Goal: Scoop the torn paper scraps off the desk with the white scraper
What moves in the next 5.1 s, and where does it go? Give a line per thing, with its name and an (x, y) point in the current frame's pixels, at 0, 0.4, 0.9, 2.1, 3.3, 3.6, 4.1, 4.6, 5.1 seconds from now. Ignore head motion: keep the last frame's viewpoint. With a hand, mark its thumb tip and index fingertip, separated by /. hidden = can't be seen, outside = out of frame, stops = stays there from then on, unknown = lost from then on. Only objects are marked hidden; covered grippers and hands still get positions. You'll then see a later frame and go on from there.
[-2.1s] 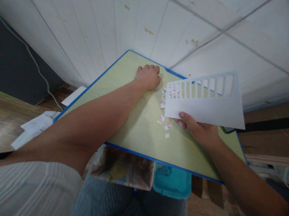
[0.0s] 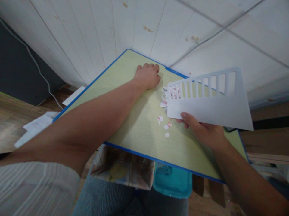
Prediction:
white slotted plastic scraper: (209, 101) (203, 103) (207, 104) (220, 100) (186, 122) (235, 92) (240, 111) (223, 124) (216, 139)
pink and white paper scrap: (166, 127) (166, 127) (172, 131) (175, 166) hidden hidden hidden hidden hidden
white paper scrap: hidden hidden hidden hidden hidden hidden (188, 124) (185, 125) (176, 139)
left hand: (156, 76)/(159, 72) (155, 76)/(157, 73) (157, 76)/(160, 72) (159, 75)/(159, 72) (155, 75)/(158, 73) (153, 76)/(155, 74) (151, 76)/(153, 76) (151, 79)/(153, 78) (151, 79)/(153, 77)
right hand: (179, 115)/(182, 125) (176, 117)/(185, 131) (180, 121)/(190, 132) (193, 121)/(198, 128) (183, 148)/(187, 149) (202, 107)/(202, 119) (209, 113)/(204, 123) (202, 121)/(197, 133) (195, 140)/(191, 155)

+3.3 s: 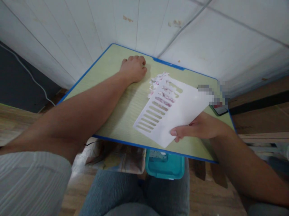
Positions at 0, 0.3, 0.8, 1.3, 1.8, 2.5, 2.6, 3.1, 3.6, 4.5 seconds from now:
white slotted plastic scraper: (171, 110) (211, 73) (223, 94) (210, 109) (206, 124) (203, 129) (201, 130) (207, 128) (215, 107) (216, 113)
white paper scrap: hidden hidden (176, 112) (174, 114) (167, 128) (170, 148) (171, 152) hidden hidden hidden
left hand: (143, 68)/(146, 66) (141, 69)/(144, 67) (140, 70)/(142, 69) (140, 72)/(142, 71) (140, 72)/(142, 71) (141, 71)/(143, 70) (141, 71)/(142, 70) (140, 73)/(144, 71) stops
right hand: (168, 134)/(173, 135) (182, 93)/(185, 105) (194, 99)/(191, 110) (190, 108)/(187, 121) (185, 127)/(183, 142) (184, 137)/(186, 152) (184, 138)/(187, 152) (187, 134)/(190, 148) (189, 106)/(184, 120) (192, 117)/(190, 129)

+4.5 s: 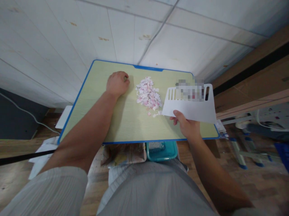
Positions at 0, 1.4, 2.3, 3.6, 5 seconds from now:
white slotted plastic scraper: (190, 104) (191, 107) (187, 113) (188, 114) (189, 117)
white square paper scrap: hidden (163, 117) (158, 126) (160, 132) (162, 137)
right hand: (174, 111)/(175, 120) (176, 113)/(177, 121) (171, 121)/(173, 131) (174, 124)/(179, 134) (174, 126)/(180, 135)

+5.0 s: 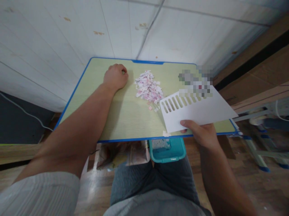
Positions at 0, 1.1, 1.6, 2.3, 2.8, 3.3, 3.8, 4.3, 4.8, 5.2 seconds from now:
white slotted plastic scraper: (196, 108) (196, 109) (212, 95) (197, 108) (203, 101) (195, 95) (190, 109) (191, 95) (184, 106) (184, 106)
white square paper scrap: (166, 134) (163, 155) hidden hidden hidden hidden hidden hidden hidden hidden
white square paper scrap: hidden hidden (168, 107) (170, 136) hidden hidden hidden hidden hidden hidden
small white paper scrap: hidden hidden (163, 106) (163, 106) (163, 106) (163, 110) (166, 139) hidden hidden hidden
small white paper scrap: hidden hidden (156, 110) (156, 110) (156, 110) (156, 110) (156, 110) (156, 110) (159, 132) (162, 136)
right hand: (179, 120)/(187, 130) (180, 119)/(188, 123) (191, 101)/(196, 102) (182, 119)/(190, 129) (187, 110)/(191, 113) (177, 103)/(181, 110) (176, 123)/(184, 130) (172, 104)/(175, 113) (171, 119)/(178, 128) (171, 119)/(179, 128)

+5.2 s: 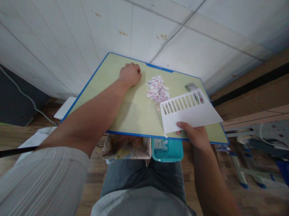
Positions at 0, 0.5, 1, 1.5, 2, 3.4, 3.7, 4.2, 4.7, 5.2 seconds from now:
white slotted plastic scraper: (189, 112) (197, 107) (188, 102) (189, 101) (192, 102) (196, 111) (190, 108) (179, 116) (179, 115) (184, 115)
small pink paper scrap: (158, 109) (158, 109) (158, 114) (159, 113) (159, 115) (159, 115) (158, 117) (148, 133) hidden hidden
right hand: (175, 122)/(181, 132) (180, 113)/(181, 121) (171, 110)/(173, 120) (172, 108)/(173, 120) (173, 108)/(176, 122) (177, 117)/(178, 128) (173, 114)/(174, 126) (162, 125)/(166, 136) (162, 124)/(166, 136) (168, 123)/(171, 134)

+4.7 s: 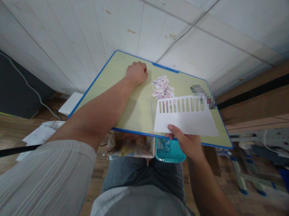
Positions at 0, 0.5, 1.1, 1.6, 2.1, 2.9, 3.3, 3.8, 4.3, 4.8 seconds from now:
white slotted plastic scraper: (184, 116) (189, 116) (210, 109) (201, 111) (200, 113) (182, 117) (190, 116) (220, 111) (210, 108) (212, 105)
right hand: (167, 124)/(170, 136) (173, 123)/(174, 134) (188, 111)/(188, 116) (182, 115)/(181, 125) (180, 117)/(180, 128) (165, 126)/(168, 137) (173, 123)/(175, 136) (199, 111)/(202, 112) (191, 112)/(193, 115) (193, 108)/(194, 111)

